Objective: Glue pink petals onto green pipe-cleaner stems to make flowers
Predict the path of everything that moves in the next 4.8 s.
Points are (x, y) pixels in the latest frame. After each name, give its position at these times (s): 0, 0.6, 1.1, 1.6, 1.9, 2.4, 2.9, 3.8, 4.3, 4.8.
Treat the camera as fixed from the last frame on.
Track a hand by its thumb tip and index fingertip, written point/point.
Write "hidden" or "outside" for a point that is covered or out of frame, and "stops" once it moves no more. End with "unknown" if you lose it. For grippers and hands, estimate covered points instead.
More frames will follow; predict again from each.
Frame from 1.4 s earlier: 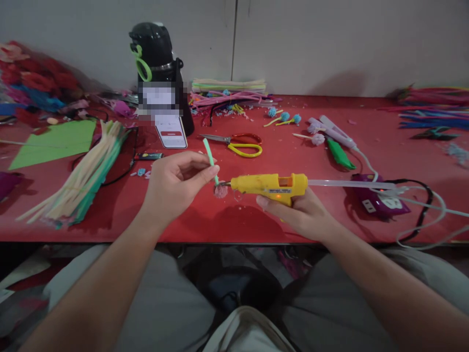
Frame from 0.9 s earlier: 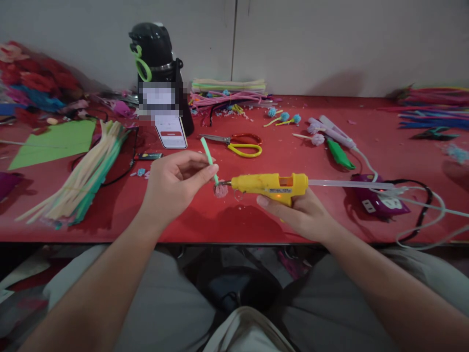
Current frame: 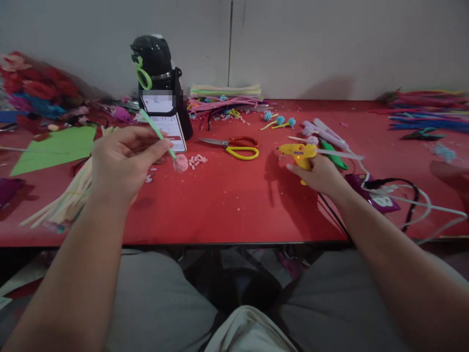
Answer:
pink flower with green pipe-cleaner stem: (165, 143) (172, 148) (174, 151) (260, 192) (267, 188) (274, 190) (266, 193) (268, 196) (269, 200) (263, 187)
small pink petal: hidden hidden (199, 158) (272, 185) (280, 183) (280, 182) (275, 184) (276, 190) (276, 192) (280, 185)
left hand: (175, 142)/(166, 137) (178, 142)/(167, 140) (180, 148)/(174, 145) (266, 191)/(259, 192) (276, 184)/(268, 187) (277, 190)/(274, 193) (266, 191)/(267, 191) (273, 191)/(269, 200) (277, 190)/(269, 201) (267, 179)/(260, 189)
right hand: (286, 167)/(302, 171) (211, 167)/(206, 168) (203, 158)/(202, 162) (279, 184)/(274, 187) (282, 178)/(285, 188) (281, 180)/(280, 188) (281, 182)/(278, 187) (280, 189)/(278, 196) (279, 190)/(278, 200) (284, 181)/(283, 191)

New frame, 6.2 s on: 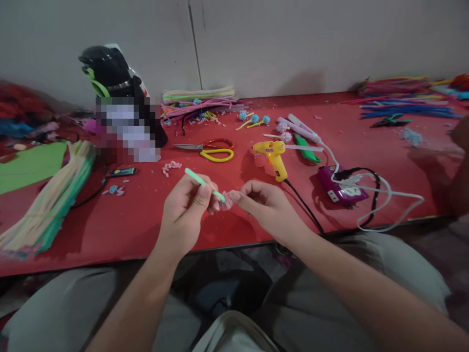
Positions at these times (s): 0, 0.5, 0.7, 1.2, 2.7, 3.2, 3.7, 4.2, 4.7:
pink flower with green pipe-cleaner stem: (213, 191) (214, 191) (217, 190) (220, 192) (213, 188) (216, 191) (210, 186) (204, 186) (184, 181)
yellow hot glue gun: (273, 154) (273, 154) (273, 154) (273, 154) (273, 154) (273, 154) (273, 154) (273, 154) (251, 170)
left hand: (209, 185)/(215, 190) (212, 187)/(217, 192) (220, 193)/(222, 197) (222, 196)/(221, 206) (219, 192)/(219, 200) (222, 195)/(222, 203) (215, 188)/(214, 197) (206, 186)/(208, 192) (187, 183)/(189, 187)
right hand: (229, 193)/(241, 204) (232, 199)/(231, 195) (230, 198)/(231, 193) (229, 200)/(231, 196) (228, 197)/(234, 195) (226, 199)/(236, 195) (224, 199)/(231, 195) (264, 169)/(282, 169) (243, 183)/(245, 185)

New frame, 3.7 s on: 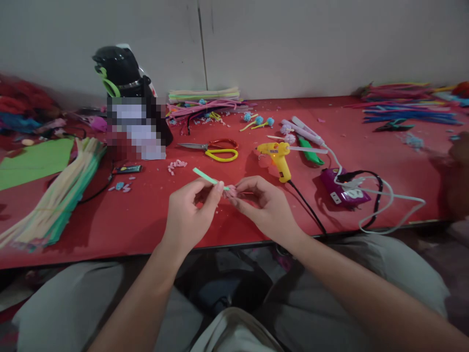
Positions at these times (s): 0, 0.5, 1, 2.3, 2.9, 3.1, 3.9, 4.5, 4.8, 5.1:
pink flower with green pipe-cleaner stem: (218, 184) (212, 183) (192, 179) (196, 179) (195, 179) (191, 177) (170, 196) (217, 221) (185, 191) (136, 165)
yellow hot glue gun: (277, 154) (277, 154) (257, 169) (245, 186) (244, 188) (248, 186) (272, 159) stops
left hand: (223, 186)/(221, 194) (214, 184)/(215, 189) (194, 181)/(196, 184) (199, 181)/(199, 189) (197, 179)/(196, 182) (193, 177)/(193, 183) (179, 184)/(177, 191) (225, 216)/(224, 224) (190, 190)/(191, 199) (142, 167)/(139, 171)
right hand: (231, 197)/(237, 192) (269, 169)/(286, 169) (249, 182)/(251, 184) (239, 201)/(233, 197) (239, 204)/(230, 200) (244, 199)/(236, 197) (276, 184)/(304, 187) (234, 203)/(243, 216) (239, 187)/(239, 197) (214, 177)/(225, 185)

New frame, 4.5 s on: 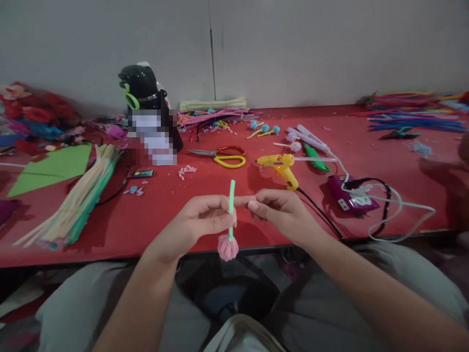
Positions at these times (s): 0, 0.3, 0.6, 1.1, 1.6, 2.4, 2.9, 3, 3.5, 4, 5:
pink flower with green pipe-cleaner stem: (231, 223) (200, 194) (154, 170) (155, 177) (161, 181) (170, 183) (185, 189) (200, 188) (237, 202) (237, 212) (236, 197)
small pink petal: hidden hidden hidden hidden hidden (190, 172) (200, 172) (215, 175) (242, 198) stops
left hand: (239, 218)/(237, 226) (205, 193)/(205, 202) (160, 171)/(156, 176) (157, 174)/(150, 172) (162, 179)/(158, 177) (172, 183)/(168, 184) (191, 187)/(190, 189) (203, 185)/(203, 190) (243, 199)/(242, 210) (242, 211)/(242, 222) (240, 198)/(242, 203)
right hand: (246, 206)/(254, 219) (250, 191)/(249, 202) (224, 181)/(234, 189) (192, 167)/(195, 168) (192, 168)/(193, 173) (192, 169)/(191, 172) (203, 170)/(205, 175) (218, 175)/(218, 182) (249, 203)/(249, 207) (255, 215)/(250, 218) (250, 196)/(251, 202)

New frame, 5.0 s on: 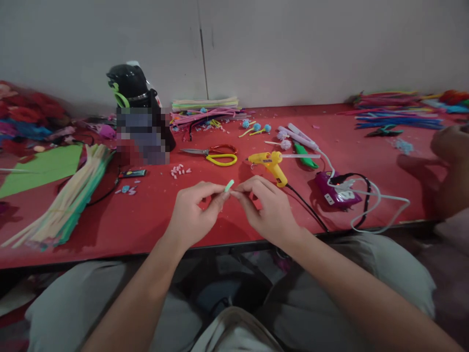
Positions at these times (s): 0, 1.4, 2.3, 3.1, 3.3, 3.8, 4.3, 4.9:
pink flower with green pipe-cleaner stem: (224, 194) (212, 191) (213, 191) (212, 189) (213, 190) (218, 193) (220, 194) (212, 187)
small pink petal: (230, 193) (220, 204) (220, 205) hidden hidden hidden hidden hidden
left hand: (227, 195)/(230, 199) (216, 184)/(215, 190) (215, 183)/(214, 186) (215, 184)/(216, 186) (217, 185)/(218, 186) (221, 189)/(225, 189) (224, 194)/(227, 196) (214, 183)/(213, 177)
right hand: (237, 193)/(238, 198) (229, 207)/(225, 213) (229, 211)/(221, 212) (227, 212)/(224, 215) (226, 198)/(236, 201) (221, 205)/(238, 202) (220, 211)/(241, 204) (224, 207)/(233, 200)

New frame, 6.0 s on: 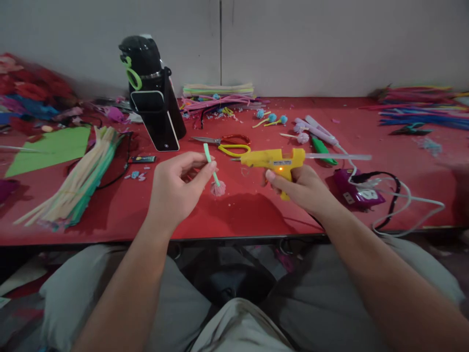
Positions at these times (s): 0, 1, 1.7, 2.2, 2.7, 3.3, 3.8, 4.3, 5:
pink flower with green pipe-cleaner stem: (214, 172) (208, 171) (206, 171) (163, 154) (159, 159) (162, 166) (162, 166) (205, 176) (240, 188)
yellow hot glue gun: (277, 162) (261, 181) (260, 181) (290, 149) (287, 152) stops
small pink petal: hidden hidden hidden hidden hidden hidden (181, 159) (219, 164) (245, 180)
left hand: (216, 167)/(214, 167) (211, 164)/(210, 166) (208, 162)/(207, 165) (161, 143)/(160, 144) (158, 149)/(155, 151) (162, 158)/(161, 160) (162, 157)/(161, 160) (209, 167)/(207, 167) (247, 179)/(246, 185)
right hand: (265, 173)/(266, 183) (251, 194)/(269, 207) (251, 196)/(272, 210) (273, 164)/(284, 167) unknown

